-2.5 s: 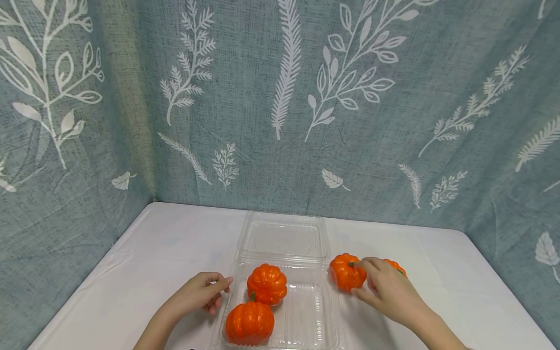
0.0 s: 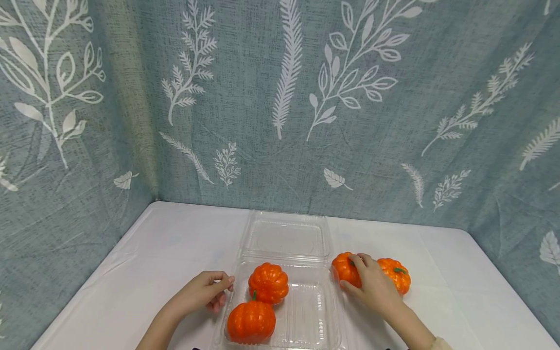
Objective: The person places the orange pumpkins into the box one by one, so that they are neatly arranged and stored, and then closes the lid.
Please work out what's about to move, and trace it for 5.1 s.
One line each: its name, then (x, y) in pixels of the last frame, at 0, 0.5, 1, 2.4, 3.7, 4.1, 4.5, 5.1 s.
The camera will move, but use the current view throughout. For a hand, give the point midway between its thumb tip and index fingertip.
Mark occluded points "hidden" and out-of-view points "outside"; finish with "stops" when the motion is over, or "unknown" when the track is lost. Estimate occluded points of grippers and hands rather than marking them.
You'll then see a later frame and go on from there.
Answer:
small orange pumpkin: (348, 270) (348, 270) (349, 269) (351, 272) (370, 299) (374, 298) (368, 297) (350, 293)
right hand: (332, 267) (331, 268) (331, 268) (332, 268) (349, 293) (352, 292) (347, 291) (331, 288)

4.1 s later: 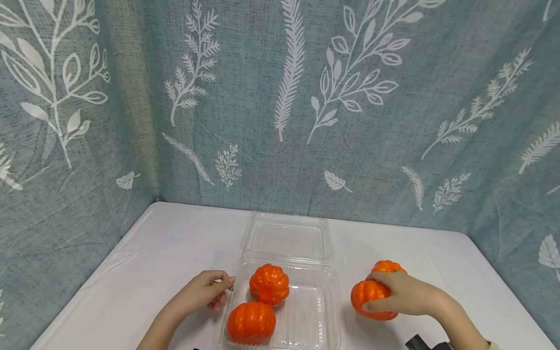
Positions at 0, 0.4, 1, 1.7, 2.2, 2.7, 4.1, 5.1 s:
small orange pumpkin: (374, 299) (368, 299) (350, 295) (319, 284) (311, 286) (310, 286) (308, 293) (304, 296)
right hand: (352, 294) (348, 293) (331, 290) (300, 284) (293, 284) (293, 282) (293, 287) (292, 288)

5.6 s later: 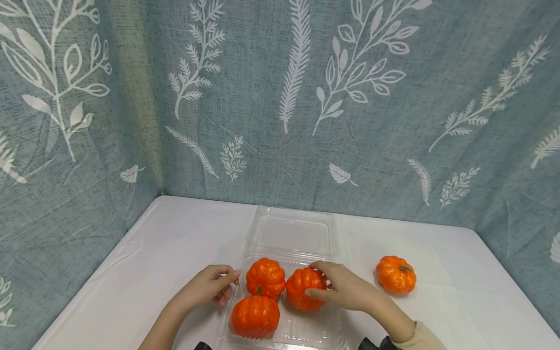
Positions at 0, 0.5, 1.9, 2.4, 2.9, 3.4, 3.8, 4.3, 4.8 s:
right hand: (295, 278) (296, 274) (309, 306) (320, 297) (336, 289) (355, 287) (369, 283) (374, 275) (373, 273)

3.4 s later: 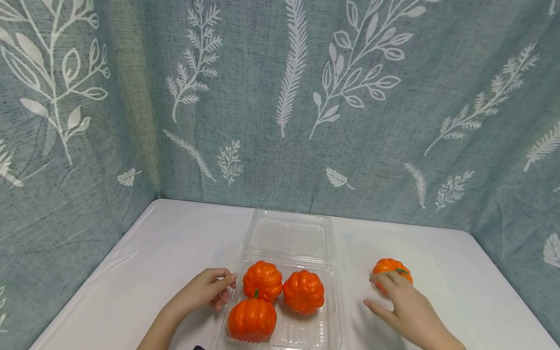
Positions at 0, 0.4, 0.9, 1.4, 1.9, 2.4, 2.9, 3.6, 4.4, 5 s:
right hand: (352, 290) (365, 285) (371, 278) (369, 276) (368, 273) (368, 269) (368, 269) (370, 269) (372, 263) (374, 259)

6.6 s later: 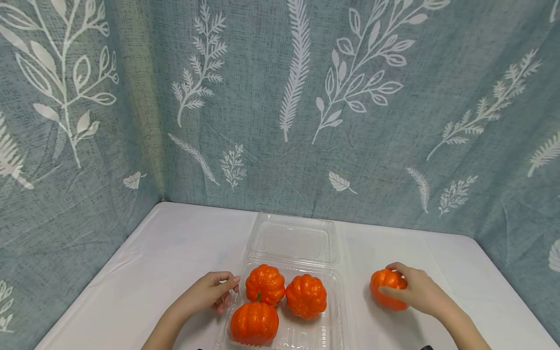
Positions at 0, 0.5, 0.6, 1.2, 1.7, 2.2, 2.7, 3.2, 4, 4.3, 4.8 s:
small orange pumpkin: (389, 290) (390, 305) (390, 307) (391, 310) (388, 310) (379, 310) (363, 320) (341, 328) (326, 325) (322, 326) (320, 325)
right hand: (368, 278) (367, 292) (368, 292) (369, 295) (364, 296) (355, 296) (341, 307) (320, 315) (307, 312) (304, 309) (303, 309)

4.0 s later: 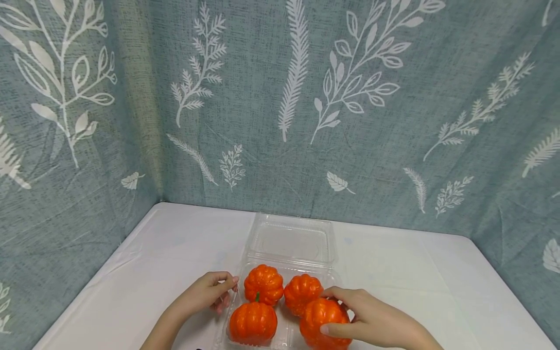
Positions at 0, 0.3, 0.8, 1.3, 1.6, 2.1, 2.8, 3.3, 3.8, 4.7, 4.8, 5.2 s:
small orange pumpkin: (326, 325) (322, 325) (320, 325) (319, 321) (317, 324) (316, 325) stops
left hand: (230, 282) (230, 282) (230, 282) (230, 282) (230, 282) (230, 282) (230, 282) (229, 282) (229, 282) (224, 278) (222, 277) (221, 259)
right hand: (307, 312) (304, 309) (303, 309) (301, 306) (299, 308) (299, 310) (295, 310) (296, 309) (300, 313) (304, 310) (309, 301) (328, 274)

